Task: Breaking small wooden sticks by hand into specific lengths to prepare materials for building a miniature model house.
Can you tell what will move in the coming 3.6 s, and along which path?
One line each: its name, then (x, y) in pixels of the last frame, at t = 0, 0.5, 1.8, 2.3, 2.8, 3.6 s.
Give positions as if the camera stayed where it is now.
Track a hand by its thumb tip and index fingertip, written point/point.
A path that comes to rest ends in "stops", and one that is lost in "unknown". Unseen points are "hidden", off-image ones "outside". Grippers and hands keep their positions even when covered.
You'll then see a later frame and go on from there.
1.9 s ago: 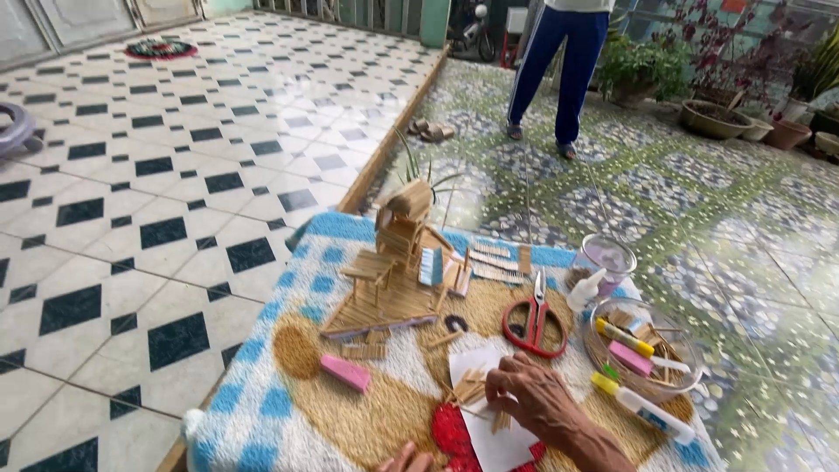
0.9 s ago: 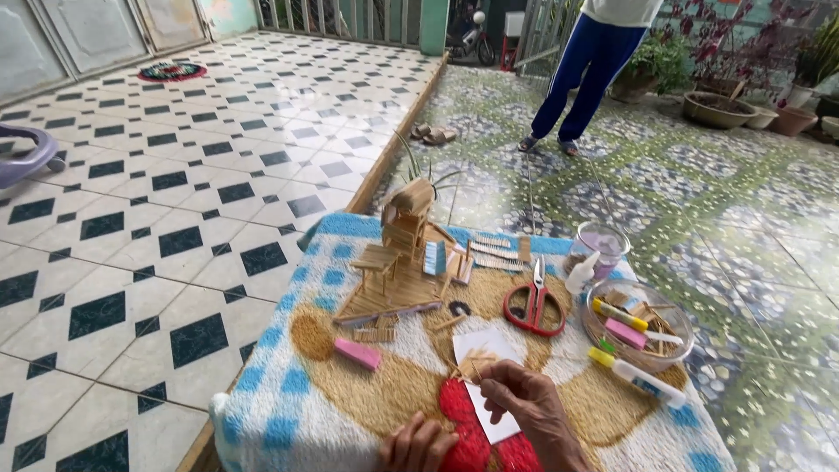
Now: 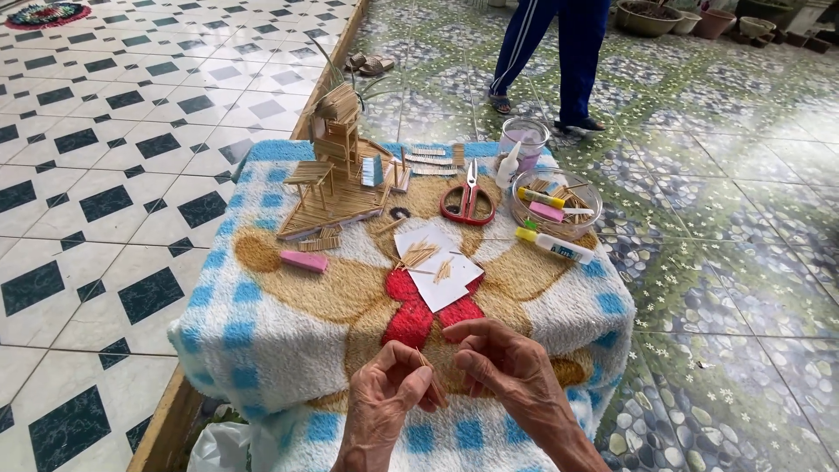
thin wooden sticks: (443, 344) (454, 465) (388, 440) (394, 447) stops
left hand: (431, 370)/(427, 373) (457, 458)/(447, 457) (375, 437)/(376, 438) (388, 439)/(383, 444) (404, 454)/(386, 457) (396, 446)/(392, 438)
right hand: (458, 355)/(447, 337) (460, 430)/(452, 426) outside outside/(436, 468) (429, 469)/outside (436, 457)/(432, 453)

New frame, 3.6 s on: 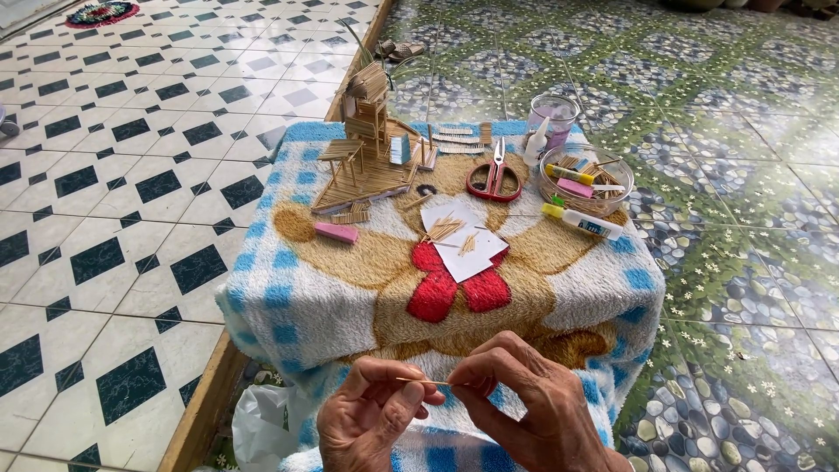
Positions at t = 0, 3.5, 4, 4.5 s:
thin wooden sticks: (422, 382) (449, 350) stops
white stepped paper cutout: hidden (570, 237) (545, 224) (545, 224)
left hand: (420, 385)/(417, 379) (450, 361)/(449, 359) (453, 360)/(451, 357) (453, 354)/(452, 352)
right hand: (456, 387)/(453, 383) (603, 252)/(613, 241) (569, 242)/(570, 240) (511, 235)/(506, 239)

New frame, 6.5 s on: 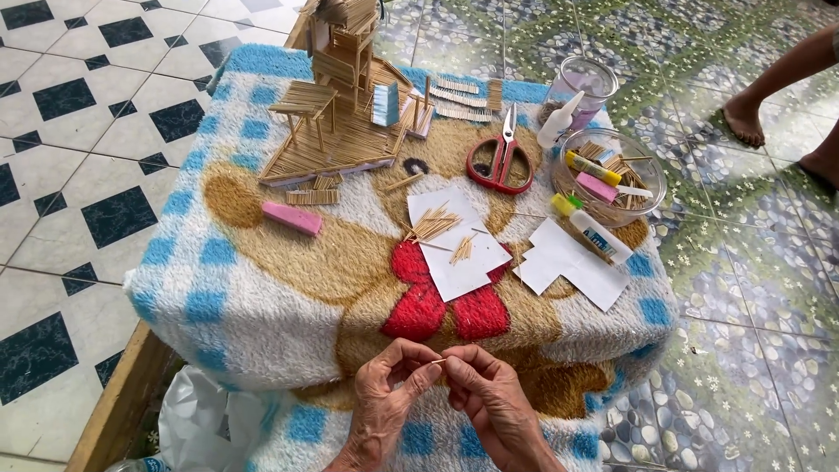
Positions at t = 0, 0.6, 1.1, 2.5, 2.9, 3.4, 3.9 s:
left hand: (441, 366)/(436, 364) (426, 359)/(427, 359) (426, 361)/(427, 359) (428, 356)/(429, 350) (451, 369)/(450, 361) (385, 344)/(374, 333) (120, 276)/(122, 278)
right hand: (450, 360)/(448, 357) (515, 270)/(515, 270) (482, 252)/(478, 251) (477, 289)/(470, 272) (443, 377)/(451, 360) (552, 319)/(559, 309) (653, 268)/(634, 272)

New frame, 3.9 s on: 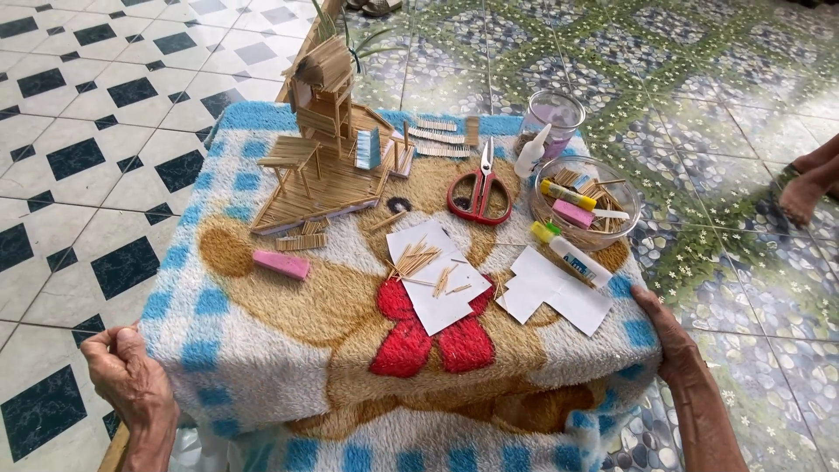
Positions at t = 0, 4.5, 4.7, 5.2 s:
small table covered with teddy bear blanket: (400, 253) (403, 301) (405, 279) (405, 279)
left hand: (121, 334)/(123, 336) (396, 235)/(392, 234) (387, 236)/(383, 234) (385, 237)/(385, 238)
right hand: (634, 289)/(619, 293) (662, 443)/(656, 437) (731, 380)/(731, 374) (532, 254)/(526, 253)

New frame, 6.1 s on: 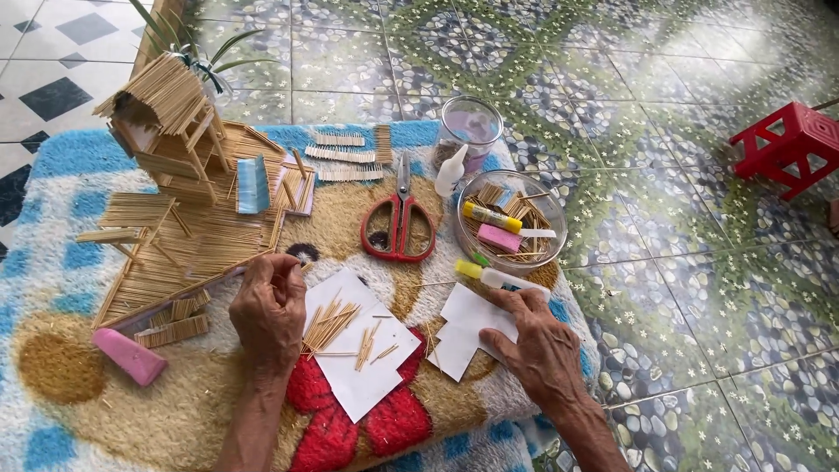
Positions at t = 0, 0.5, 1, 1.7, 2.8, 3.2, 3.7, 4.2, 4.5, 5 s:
thin wooden sticks: hidden hidden hidden hidden hidden hidden hidden (281, 283) (288, 280) (300, 275)
white notched paper sheet: (358, 342) (358, 342) (358, 342) (358, 342) (358, 342) (351, 344) (392, 328) (385, 337) stops
right hand: (488, 332)/(489, 285) (435, 327)/(424, 336) (440, 284)/(442, 288) (355, 299)/(362, 301) (445, 339)/(453, 341) (404, 342)/(412, 346) (444, 302)/(447, 306) (409, 274)/(410, 272) (378, 297)/(382, 290) (383, 303)/(387, 302)

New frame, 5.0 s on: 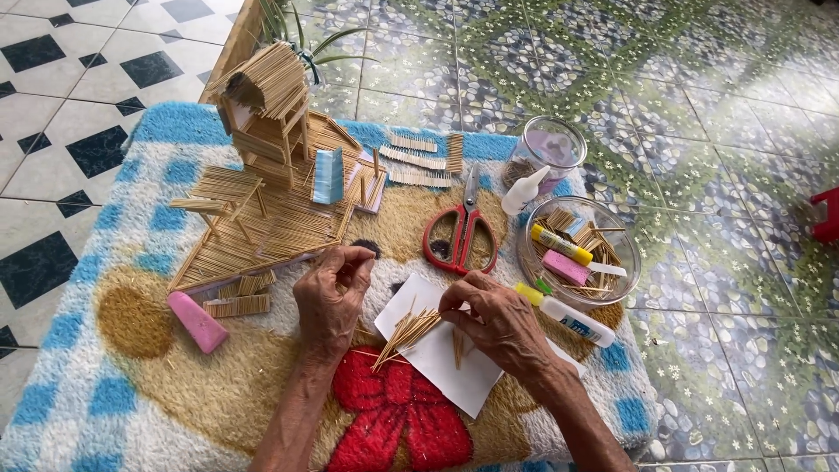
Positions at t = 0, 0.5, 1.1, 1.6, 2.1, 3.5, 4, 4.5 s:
thin wooden sticks: (367, 271) (379, 267) (390, 273) (386, 277) (384, 268) (383, 276) (391, 266) (397, 281)
left hand: (371, 259)/(369, 259) (383, 267)/(380, 265) (389, 275)/(387, 270) (379, 267)/(378, 265) (376, 264)/(377, 260) (374, 265)/(373, 263) (373, 259)/(390, 272) (400, 293)/(403, 299)
right hand: (442, 313)/(446, 313) (437, 301)/(434, 301) (443, 290)/(440, 289) (393, 285)/(390, 283) (433, 291)/(431, 286) (394, 282)/(394, 281) (409, 270)/(412, 269) (415, 288)/(398, 290)

